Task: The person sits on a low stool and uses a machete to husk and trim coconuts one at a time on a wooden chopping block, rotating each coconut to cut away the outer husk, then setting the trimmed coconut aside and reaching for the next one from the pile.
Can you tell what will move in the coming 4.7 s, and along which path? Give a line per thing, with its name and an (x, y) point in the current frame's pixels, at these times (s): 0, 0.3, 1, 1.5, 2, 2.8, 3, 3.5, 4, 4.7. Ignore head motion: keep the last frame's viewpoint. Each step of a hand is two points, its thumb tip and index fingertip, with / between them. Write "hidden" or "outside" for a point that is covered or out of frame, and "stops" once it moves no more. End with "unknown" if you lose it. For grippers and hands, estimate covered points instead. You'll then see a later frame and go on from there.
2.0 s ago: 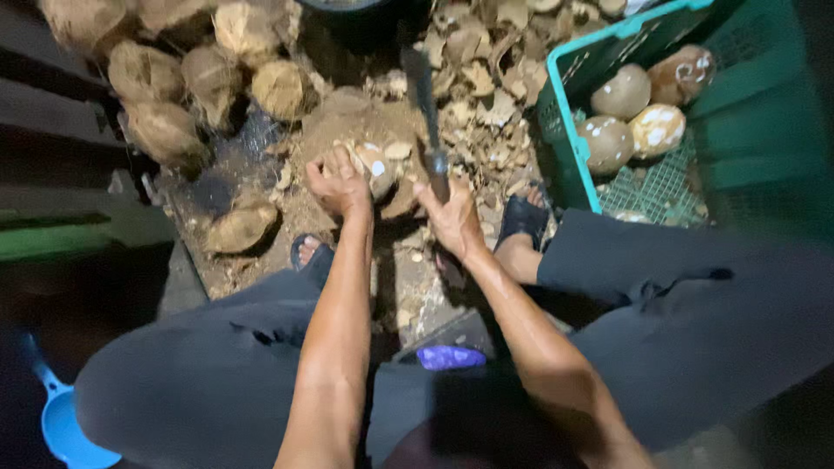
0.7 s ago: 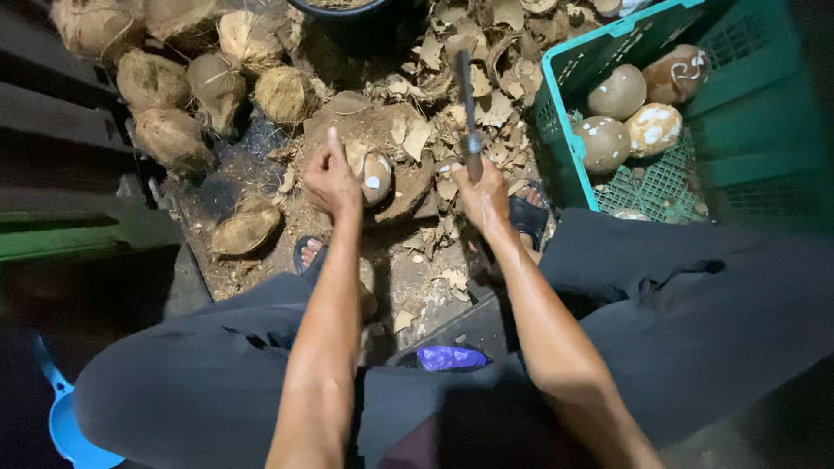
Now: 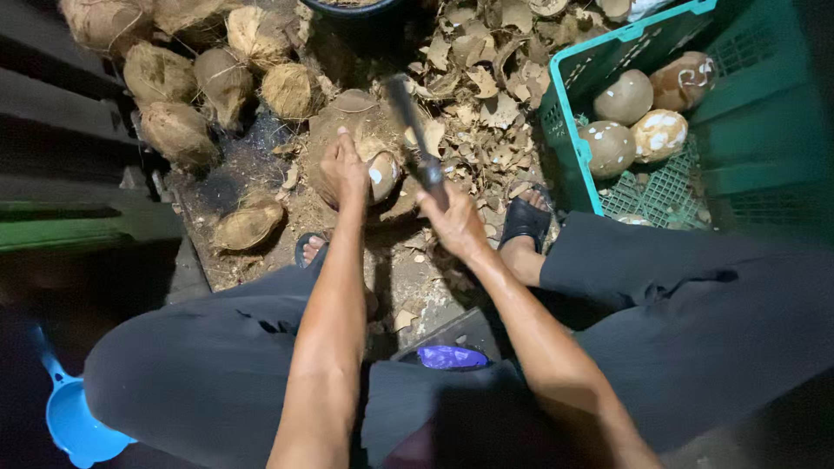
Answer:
machete with dark blade: (417, 143) (444, 103) (411, 147) (417, 132) (409, 155) (411, 158) (422, 124) (414, 140) (426, 136) (417, 171)
left hand: (345, 126)/(355, 139) (348, 134)/(350, 144) (350, 135)/(351, 147) (350, 142)/(343, 147) (329, 151)/(338, 165) (350, 142)/(358, 148) (350, 142)/(349, 148) (345, 145)/(351, 152) stops
right hand: (427, 194)/(432, 206) (432, 184)/(437, 199) (411, 201)/(424, 220) (416, 195)/(428, 208) (411, 207)/(424, 220) (417, 205)/(434, 218) (420, 197)/(434, 215) (416, 197)/(424, 204) (419, 196)/(431, 208) (417, 212)/(429, 208)

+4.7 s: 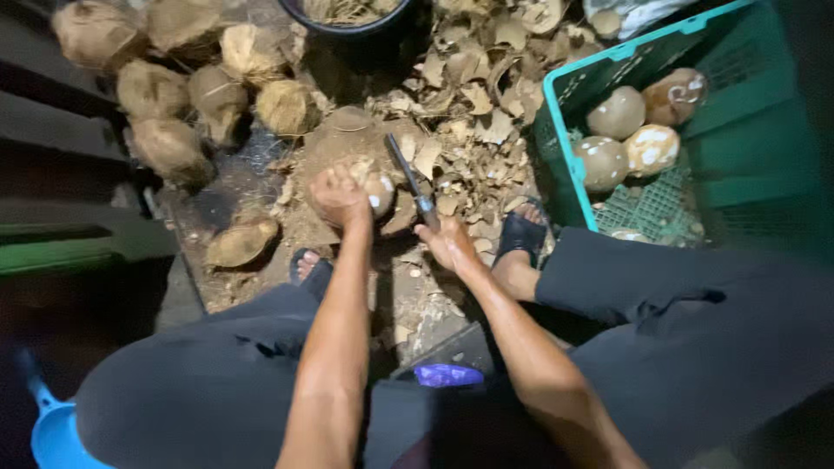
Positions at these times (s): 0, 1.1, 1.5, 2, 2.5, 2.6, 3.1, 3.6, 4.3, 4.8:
machete with dark blade: (413, 185) (407, 192) (423, 150) (426, 147) (402, 185) (412, 170) (406, 180) (412, 190) (413, 182) (414, 190)
left hand: (343, 162)/(343, 171) (349, 159)/(297, 166) (347, 154)/(329, 156) (337, 153)/(348, 168) (369, 168)/(345, 143) (358, 161)/(337, 159) (360, 164)/(342, 161) (360, 165)/(344, 161) (358, 154)/(333, 166) (353, 156)/(331, 169)
right hand: (414, 226)/(426, 222) (412, 230)/(426, 208) (418, 212)/(434, 226) (417, 215)/(426, 229) (411, 224)/(425, 230) (412, 213)/(424, 223) (412, 227)/(427, 240) (415, 233)/(428, 240) (410, 225)/(426, 232) (415, 226)/(428, 231)

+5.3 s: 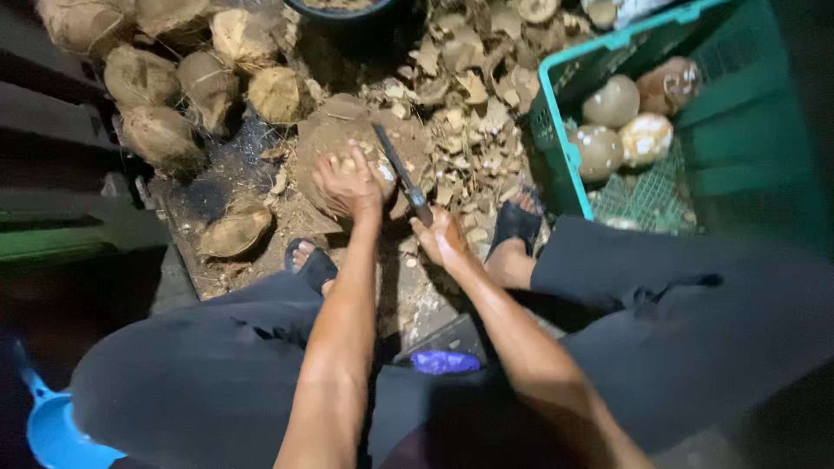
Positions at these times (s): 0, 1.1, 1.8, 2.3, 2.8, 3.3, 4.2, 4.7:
machete with dark blade: (403, 176) (410, 158) (427, 120) (402, 159) (372, 166) (406, 134) (392, 171) (392, 175)
left hand: (355, 142)/(334, 151) (347, 132)/(332, 140) (337, 142)/(330, 157) (344, 146)/(336, 157) (342, 148)/(335, 161) (347, 148)/(339, 160) (340, 152)/(334, 158) (341, 153)/(336, 158)
right hand: (412, 219)/(423, 221) (404, 209)/(417, 222) (409, 199)/(418, 224) (400, 206)/(404, 218) (390, 212)/(403, 225) (404, 200)/(416, 219) (402, 213)/(412, 229) (392, 212)/(409, 220)

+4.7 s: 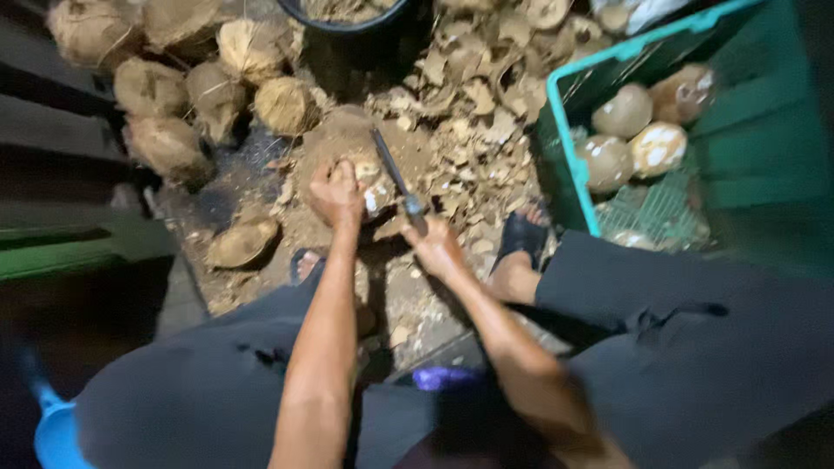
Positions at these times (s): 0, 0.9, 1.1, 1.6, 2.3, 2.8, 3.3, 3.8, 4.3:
machete with dark blade: (399, 182) (408, 171) (410, 162) (410, 162) (383, 175) (406, 174) (416, 136) (424, 140) (478, 135)
partly shelled coconut: (361, 186) (356, 180) (357, 180) (352, 180) (350, 181) (355, 183) (359, 184) (356, 187) (338, 181)
left hand: (347, 161)/(343, 165) (355, 160)/(327, 156) (357, 159)/(331, 156) (347, 155)/(328, 159) (351, 159)/(334, 172) (350, 159)/(337, 165) (357, 158)/(338, 164) (344, 157)/(326, 164) (337, 154)/(281, 167)
right hand: (398, 219)/(416, 227) (404, 213)/(418, 204) (407, 215)/(421, 230) (412, 213)/(425, 230) (406, 226)/(410, 226) (416, 225)/(435, 232) (409, 208)/(424, 223) (414, 205)/(422, 216) (462, 188)/(468, 201)

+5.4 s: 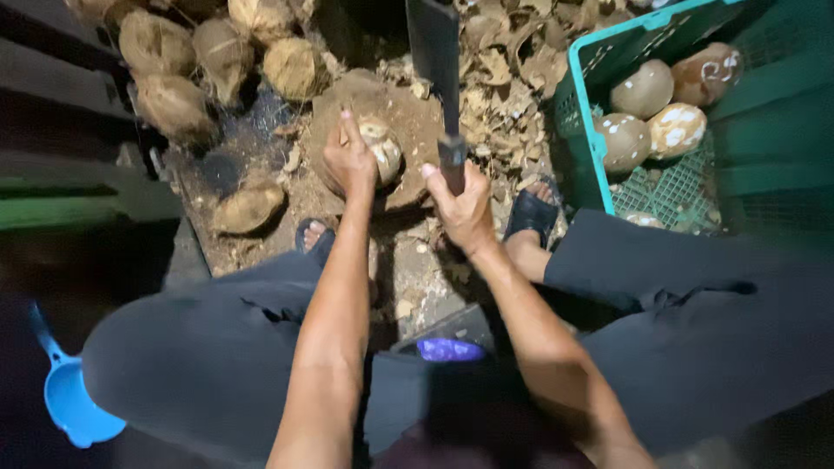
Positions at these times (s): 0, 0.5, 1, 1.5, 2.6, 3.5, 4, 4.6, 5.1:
machete with dark blade: (446, 98) (418, 144) (401, 152) (407, 149) (411, 138) (399, 155) (410, 155) (414, 149) (398, 151)
left hand: (347, 112)/(354, 124) (353, 113)/(352, 128) (350, 116)/(357, 129) (362, 121)/(359, 133) (353, 124)/(354, 134) (354, 122)/(352, 135) (340, 118)/(340, 130) (348, 123)/(343, 133) (355, 121)/(353, 139)
right hand: (429, 176)/(441, 196) (417, 187)/(422, 203) (411, 196)/(426, 203) (425, 192)/(431, 197) (421, 192)/(432, 195) (418, 196)/(424, 193) (425, 201)/(440, 189) (420, 194)/(429, 191) (411, 196)/(420, 198)

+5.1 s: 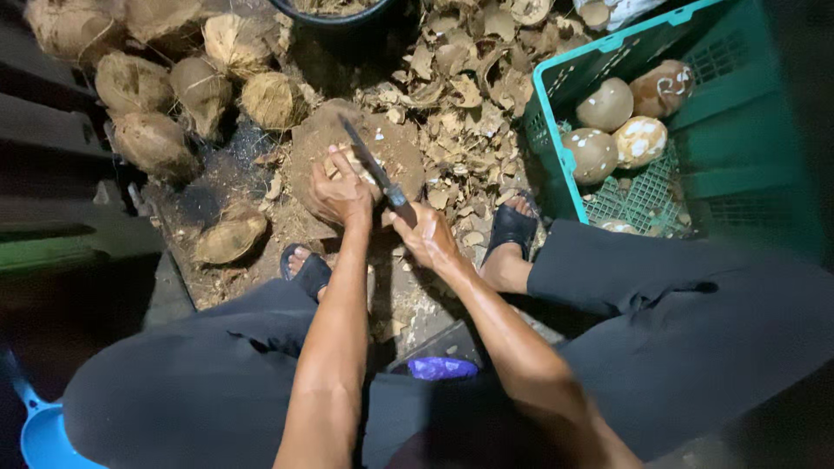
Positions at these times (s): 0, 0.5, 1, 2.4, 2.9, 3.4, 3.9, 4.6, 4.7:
machete with dark blade: (378, 173) (390, 162) (398, 172) (388, 169) (397, 176) (419, 136) (391, 160) (390, 183) (400, 180)
left hand: (334, 147)/(333, 164) (334, 145)/(319, 157) (341, 150)/(333, 159) (343, 142)/(316, 150) (345, 148)/(330, 155) (343, 148)/(311, 147) (329, 141)/(326, 156) (339, 143)/(332, 159) (338, 147)/(336, 163)
right hand: (394, 216)/(403, 217) (397, 219)/(411, 222) (395, 210)/(406, 198) (394, 227)/(408, 237) (393, 219)/(410, 229) (411, 195)/(428, 211) (399, 213)/(411, 224) (408, 231)/(409, 233) (402, 225)/(412, 215)

